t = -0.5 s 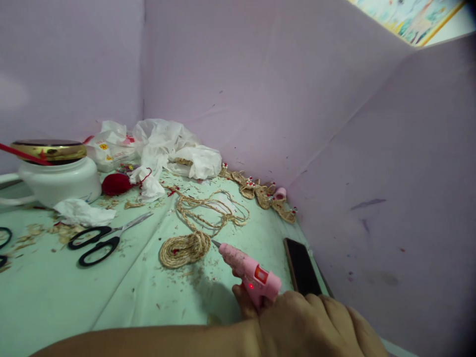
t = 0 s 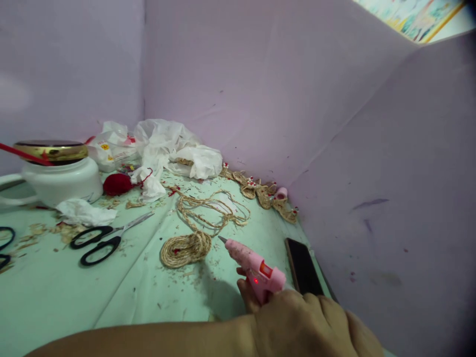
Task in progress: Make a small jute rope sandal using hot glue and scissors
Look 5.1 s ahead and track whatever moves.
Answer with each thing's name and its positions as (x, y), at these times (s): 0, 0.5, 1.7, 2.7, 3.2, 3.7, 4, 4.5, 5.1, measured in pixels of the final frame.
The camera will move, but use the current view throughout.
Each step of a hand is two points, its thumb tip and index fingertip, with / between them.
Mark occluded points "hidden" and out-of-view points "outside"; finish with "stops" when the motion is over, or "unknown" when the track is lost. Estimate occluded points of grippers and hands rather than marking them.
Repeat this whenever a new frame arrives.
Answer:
small jute rope sandal: (186, 249) (186, 249) (198, 256) (198, 257) (197, 248) (199, 254) stops
pink hot glue gun: (257, 271) (261, 274) (247, 282) (244, 281) (250, 281) (257, 282) (255, 284) (243, 285) (262, 281)
left hand: (334, 314)/(323, 331) (225, 254)/(233, 256) (182, 262)/(178, 259) (180, 265)/(178, 262) (174, 257)/(181, 261) (182, 259)/(179, 261) (185, 262)/(179, 259) (188, 264)/(180, 265) (185, 262)/(178, 261)
right hand: (236, 273)/(229, 246) (245, 291)/(237, 284) (237, 295)/(230, 286) (235, 298)/(233, 285) unknown

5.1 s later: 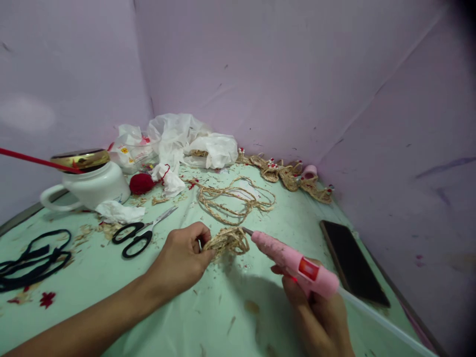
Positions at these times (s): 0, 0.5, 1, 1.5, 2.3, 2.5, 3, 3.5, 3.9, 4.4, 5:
small jute rope sandal: (226, 241) (226, 244) (226, 246) (227, 246) (231, 255) (230, 254) (236, 275) (234, 250) (239, 259) (231, 216) (230, 262)
pink hot glue gun: (299, 268) (305, 264) (286, 270) (286, 269) (304, 236) (289, 230) (282, 230) stops
left hand: (213, 252)/(206, 251) (212, 251)/(206, 250) (212, 253)/(208, 254) (212, 253)/(208, 255) (217, 260)/(210, 255) (216, 258)/(209, 253) (227, 265)/(216, 264) (223, 260)/(217, 268) (223, 264)/(223, 266) (222, 238)/(215, 239) (216, 234)/(213, 225)
right hand: (287, 276)/(276, 260) (294, 270)/(285, 272) (282, 280)/(278, 282) (280, 283)/(279, 285) (294, 235)/(290, 249) (285, 230)/(282, 236) (266, 274)/(252, 254) (255, 259)/(256, 232) (259, 266)/(256, 259) (280, 246)/(285, 230) (246, 265)/(246, 257)

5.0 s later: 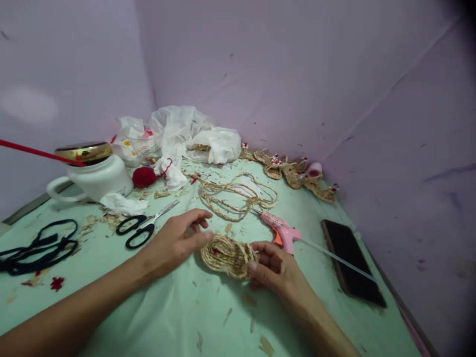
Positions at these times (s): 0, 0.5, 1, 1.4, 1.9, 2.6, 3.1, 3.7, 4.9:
small jute rope sandal: (229, 257) (238, 268) (237, 270) (236, 278) (234, 280) (236, 278) (235, 257) (241, 248) (215, 243)
left hand: (215, 230)/(213, 220) (215, 282)/(227, 248) (217, 287)/(232, 253) (220, 282)/(232, 256) (218, 285)/(230, 261) (218, 289)/(230, 263) (223, 257)/(231, 250) (226, 226)/(226, 243) (188, 204)/(181, 212)
right hand: (245, 262)/(245, 253) (257, 259)/(255, 247) (248, 284)/(251, 247) (247, 295)/(239, 256) (249, 293)/(236, 264) (246, 298)/(249, 234) (251, 272)/(245, 238) (246, 261)/(253, 234) (254, 235)/(249, 246)

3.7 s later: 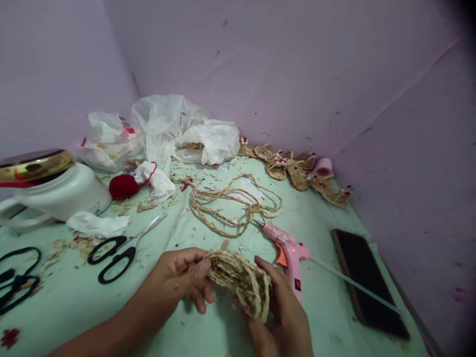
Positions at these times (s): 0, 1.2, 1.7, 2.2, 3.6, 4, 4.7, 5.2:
small jute rope sandal: (238, 281) (206, 276) (206, 277) (226, 269) (325, 300) (316, 265) (309, 270) (306, 267)
left hand: (219, 261)/(219, 277) (169, 231)/(162, 240) (190, 254)/(196, 235) (196, 299)/(203, 296) (301, 306)/(305, 292) (296, 273)/(297, 244) (289, 266)/(299, 267) (281, 264)/(287, 273)
right hand: (245, 296)/(253, 261) (254, 269)/(249, 277) (228, 283)/(227, 267) (256, 274)/(266, 257) (335, 305)/(329, 290) (319, 271)/(317, 268) (314, 278)/(314, 277) (311, 275)/(311, 276)

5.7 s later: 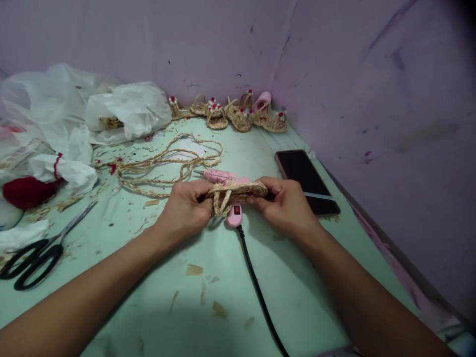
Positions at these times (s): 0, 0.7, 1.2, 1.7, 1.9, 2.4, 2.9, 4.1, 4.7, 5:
small jute rope sandal: (236, 193) (237, 194) (238, 194) (237, 193) (235, 192) (225, 181) (175, 181) (154, 209) (146, 211) (118, 222)
left hand: (212, 201)/(217, 210) (213, 199)/(219, 209) (214, 198)/(216, 211) (214, 199)/(218, 209) (217, 199)/(219, 205) (219, 193)/(211, 193) (152, 209)/(154, 196) (59, 202)/(59, 211) (91, 208)/(102, 237) (119, 246)/(135, 210)
right hand: (248, 198)/(247, 199) (248, 199)/(247, 199) (248, 199)/(247, 199) (248, 199)/(250, 201) (246, 199)/(246, 198) (248, 187)/(263, 176) (285, 172)/(296, 205) (162, 220)/(170, 215) (180, 222)/(140, 225) (163, 249)/(118, 242)

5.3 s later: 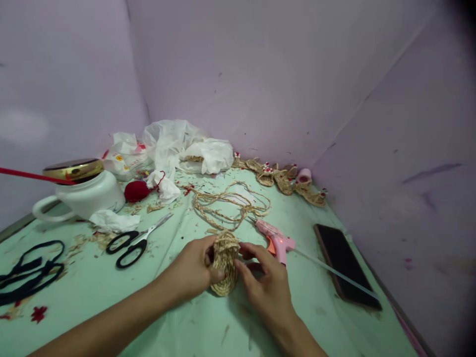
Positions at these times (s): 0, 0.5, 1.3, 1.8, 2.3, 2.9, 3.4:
small jute rope sandal: (225, 262) (221, 261) (222, 261) (219, 248) (230, 254) (218, 244) (214, 238)
pink hot glue gun: (278, 241) (278, 241) (278, 241) (278, 241) (278, 241) (274, 240) (286, 249)
left hand: (226, 276)/(232, 246) (214, 267)/(213, 252) (214, 257)/(213, 225) (222, 259)/(216, 224) (224, 245)/(224, 239) (211, 242)/(209, 238) (205, 238)/(205, 235)
right hand: (241, 261)/(238, 248) (236, 266)/(232, 250) (232, 272)/(236, 256) (246, 265)/(243, 265) (252, 251)/(255, 243) (271, 247)/(276, 258) (276, 261)/(269, 252)

